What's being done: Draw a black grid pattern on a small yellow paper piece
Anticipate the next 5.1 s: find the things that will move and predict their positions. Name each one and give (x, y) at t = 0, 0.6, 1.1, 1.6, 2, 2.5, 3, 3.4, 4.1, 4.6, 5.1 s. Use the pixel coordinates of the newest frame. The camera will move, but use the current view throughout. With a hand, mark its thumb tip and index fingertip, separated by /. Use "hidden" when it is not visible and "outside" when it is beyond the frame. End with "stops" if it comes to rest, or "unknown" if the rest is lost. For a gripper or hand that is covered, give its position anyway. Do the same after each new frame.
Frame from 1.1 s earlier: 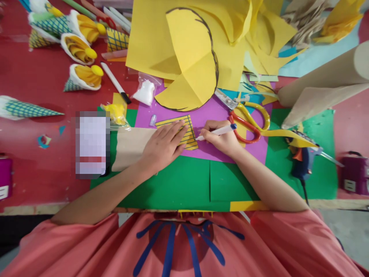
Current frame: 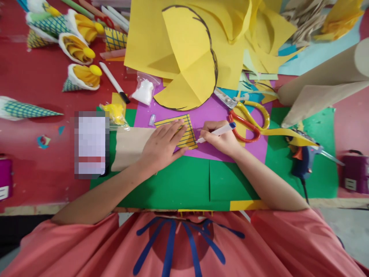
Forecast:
small yellow lined paper piece: (182, 132) (181, 132) (185, 139) (188, 143) (188, 142) (186, 139) (186, 139) (186, 139) (187, 138) stops
white marker with blue end: (216, 133) (215, 135) (222, 125) (218, 127) (220, 127) (215, 127) stops
left hand: (186, 147)/(186, 127) (185, 147)/(187, 127) (187, 153)/(193, 134) (190, 158)/(195, 139) (190, 158)/(196, 138) (188, 152)/(192, 134) stops
right hand: (201, 132)/(210, 140) (200, 136)/(209, 143) (207, 118)/(208, 127) (202, 122)/(205, 130) (203, 122)/(207, 131) (198, 122)/(201, 127) (197, 123)/(201, 129) (201, 121)/(204, 129) (199, 123)/(203, 131) (202, 122)/(205, 129) (200, 125)/(204, 132)

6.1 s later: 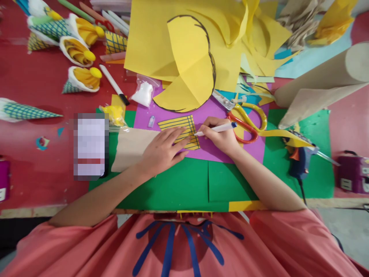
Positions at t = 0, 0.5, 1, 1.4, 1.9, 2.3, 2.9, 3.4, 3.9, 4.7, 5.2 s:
small yellow lined paper piece: (183, 133) (182, 130) (182, 129) (182, 129) (182, 130) (182, 129) (182, 129) (183, 130) (191, 141) stops
right hand: (200, 126)/(203, 134) (198, 125)/(201, 131) (200, 126)/(202, 134) (198, 126)/(201, 134) (200, 128)/(202, 136) (199, 130)/(203, 138) (199, 132)/(204, 140) (206, 122)/(206, 131) (200, 121)/(200, 126) (202, 121)/(203, 130) (202, 123)/(205, 132)

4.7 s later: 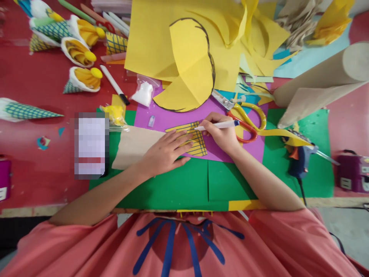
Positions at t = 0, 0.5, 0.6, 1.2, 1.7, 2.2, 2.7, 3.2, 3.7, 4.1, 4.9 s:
small yellow lined paper piece: (191, 139) (191, 139) (189, 137) (188, 135) (188, 135) (187, 133) (186, 133) (186, 133) (185, 130) stops
left hand: (188, 157)/(194, 145) (187, 156)/(193, 144) (187, 155)/(192, 142) (186, 153)/(190, 141) (186, 153)/(191, 142) (184, 151)/(190, 138) (185, 151)/(190, 138) (185, 152)/(192, 140) stops
right hand: (201, 121)/(203, 129) (202, 123)/(204, 131) (203, 120)/(204, 129) (196, 124)/(199, 130) (197, 124)/(202, 132) (198, 123)/(202, 131) (201, 125)/(206, 133) (201, 127)/(206, 135) (199, 122)/(206, 133) (203, 124)/(210, 134) (203, 125)/(210, 134)

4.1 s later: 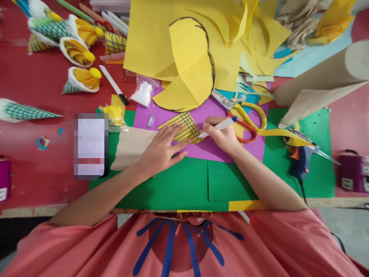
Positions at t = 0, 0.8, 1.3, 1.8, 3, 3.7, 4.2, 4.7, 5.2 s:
small yellow lined paper piece: (184, 130) (184, 130) (185, 130) (185, 130) (192, 143) (192, 138) (192, 138) (190, 136) (190, 135)
left hand: (184, 152)/(191, 142) (184, 151)/(191, 141) (184, 151)/(191, 142) (183, 153)/(192, 143) (187, 161)/(196, 149) (186, 158)/(195, 146) (187, 159)/(195, 145) stops
right hand: (203, 124)/(210, 134) (203, 125)/(210, 135) (203, 127)/(211, 135) (208, 121)/(210, 131) (197, 124)/(198, 130) (200, 120)/(202, 128) (197, 124)/(199, 131) (198, 122)/(201, 130) (200, 125)/(203, 133)

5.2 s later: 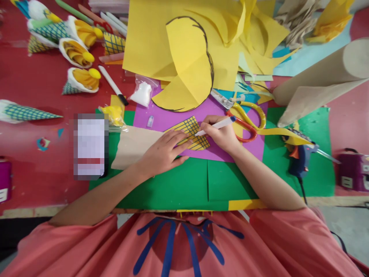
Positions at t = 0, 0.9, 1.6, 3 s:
small yellow lined paper piece: (190, 135) (188, 133) (187, 131) (184, 129)
right hand: (200, 125)/(202, 133) (201, 122)/(205, 131) (202, 123)/(208, 133) (203, 127)/(210, 135)

